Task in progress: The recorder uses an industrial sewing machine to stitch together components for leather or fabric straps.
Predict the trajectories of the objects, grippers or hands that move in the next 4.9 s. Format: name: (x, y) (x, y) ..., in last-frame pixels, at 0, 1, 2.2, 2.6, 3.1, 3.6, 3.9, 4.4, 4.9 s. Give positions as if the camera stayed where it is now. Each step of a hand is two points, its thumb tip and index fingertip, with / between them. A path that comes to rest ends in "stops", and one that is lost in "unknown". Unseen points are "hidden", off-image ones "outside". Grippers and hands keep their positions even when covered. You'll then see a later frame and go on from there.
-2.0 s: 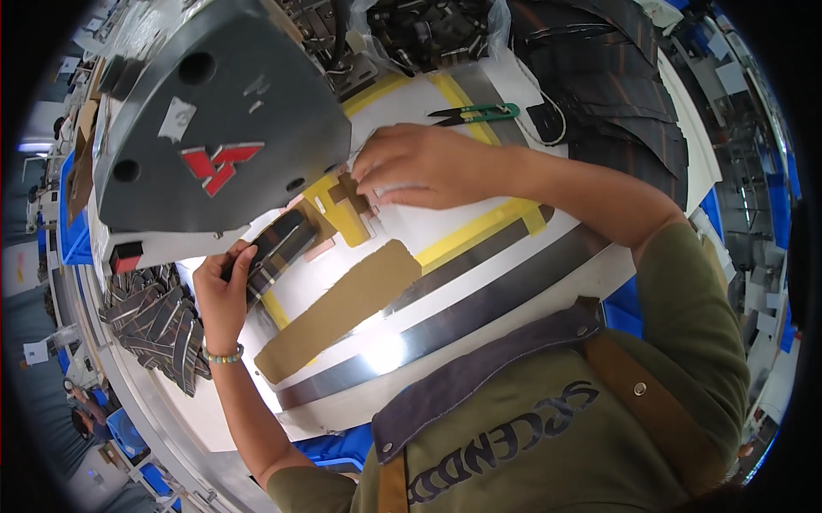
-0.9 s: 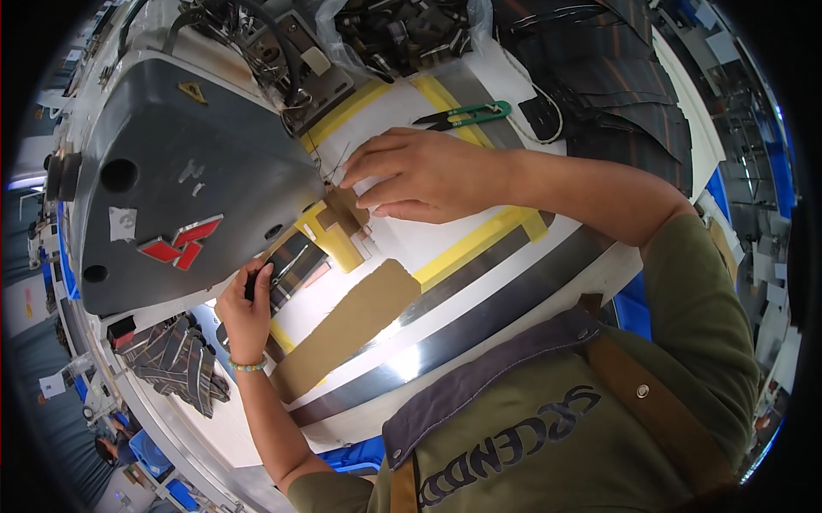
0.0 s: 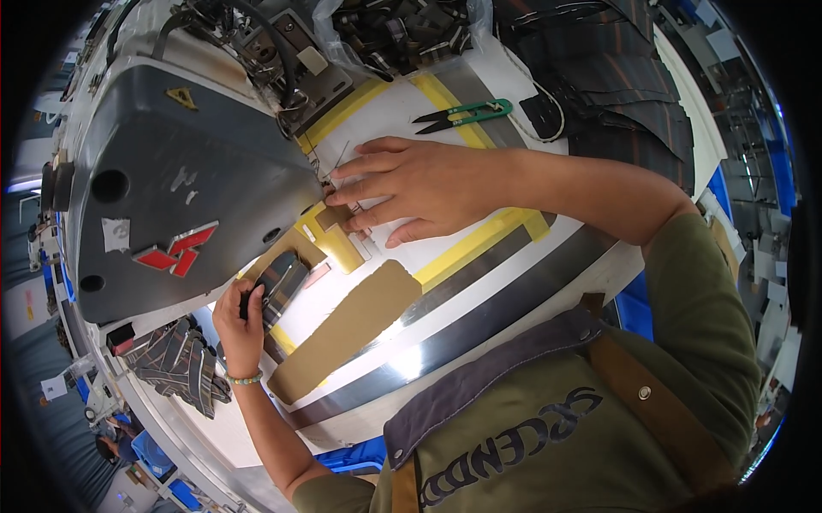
dark plaid fabric strap: (275, 286) (279, 298) (274, 272) stops
left hand: (257, 289)/(249, 289) (267, 291)/(260, 295) (296, 265)/(284, 242) (333, 287)/(310, 250) (319, 287)/(302, 251) (319, 286)/(303, 249) (324, 288)/(304, 244) (326, 289)/(304, 247) (323, 288)/(305, 250)

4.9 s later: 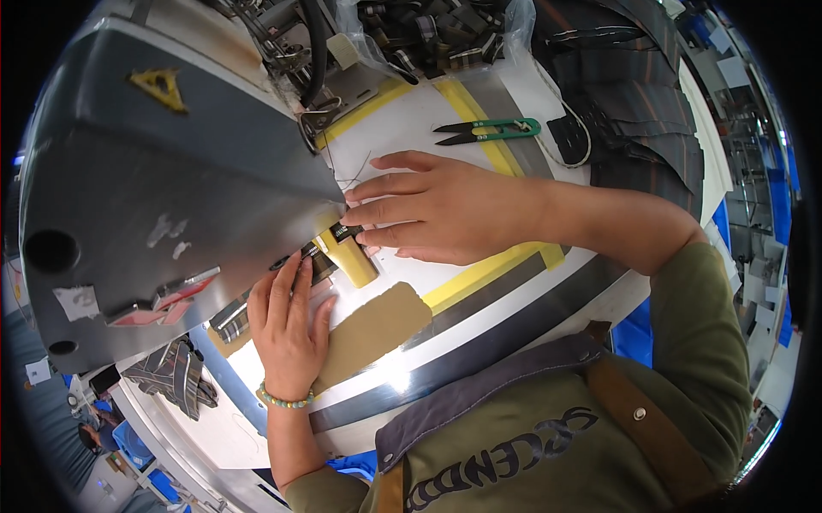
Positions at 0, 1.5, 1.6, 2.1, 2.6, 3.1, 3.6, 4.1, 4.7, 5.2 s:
dark plaid fabric strap: (275, 282) (272, 285) (272, 285) (272, 282) (273, 283) (271, 286) (273, 278) (267, 287) (270, 315) (270, 315)
small dark fabric loop: hidden hidden hidden hidden hidden hidden hidden hidden (443, 18) (380, 150)
left hand: (321, 301)/(304, 260) (327, 303)/(308, 257) (328, 304)/(308, 258) (334, 308)/(310, 259) (329, 306)/(309, 260) (334, 302)/(311, 261) (323, 301)/(309, 261) (321, 300)/(311, 263) (357, 336)/(345, 306) (384, 350)/(379, 321)
right hand: (397, 254)/(371, 244) (402, 256)/(368, 233) (402, 256)/(367, 233) (399, 257)/(367, 233) (397, 217)/(371, 200) (398, 251)/(361, 236) (419, 78)/(395, 59) (443, 22)/(432, 16) (452, 20)/(445, 11) (450, 85)/(429, 72)

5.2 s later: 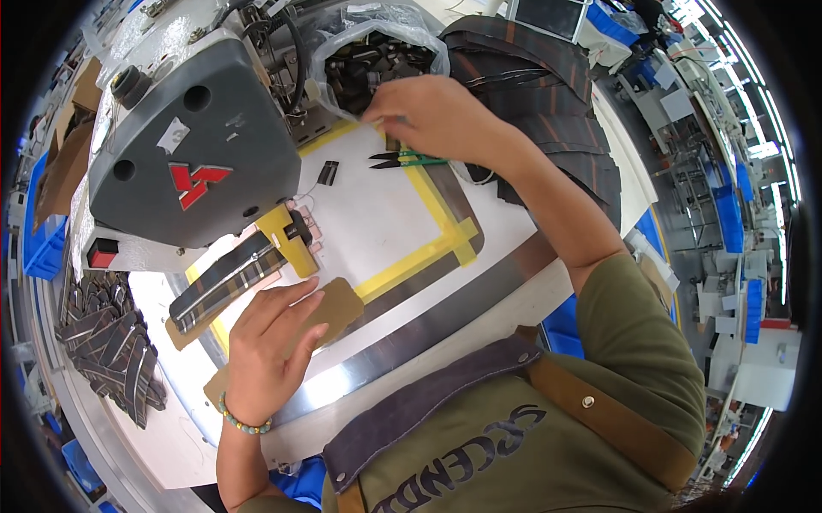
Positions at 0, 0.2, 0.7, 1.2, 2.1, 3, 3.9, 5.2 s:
small dark fabric loop: (329, 172) (327, 178) (328, 321) (339, 323) (293, 221) (302, 219) stops
left hand: (321, 328)/(318, 298) (321, 328)/(318, 297) (312, 304)/(332, 309) (320, 317)/(335, 319) (298, 284)/(289, 240) (305, 281)/(287, 239) (298, 259)/(286, 214) (321, 335)/(319, 296)
right hand: (384, 124)/(370, 114) (351, 179)/(327, 169) (352, 309)/(344, 299) (371, 318)/(370, 311) (322, 239)/(318, 236) (334, 244)/(311, 220) (322, 209)/(306, 174) (523, 136)/(520, 115)

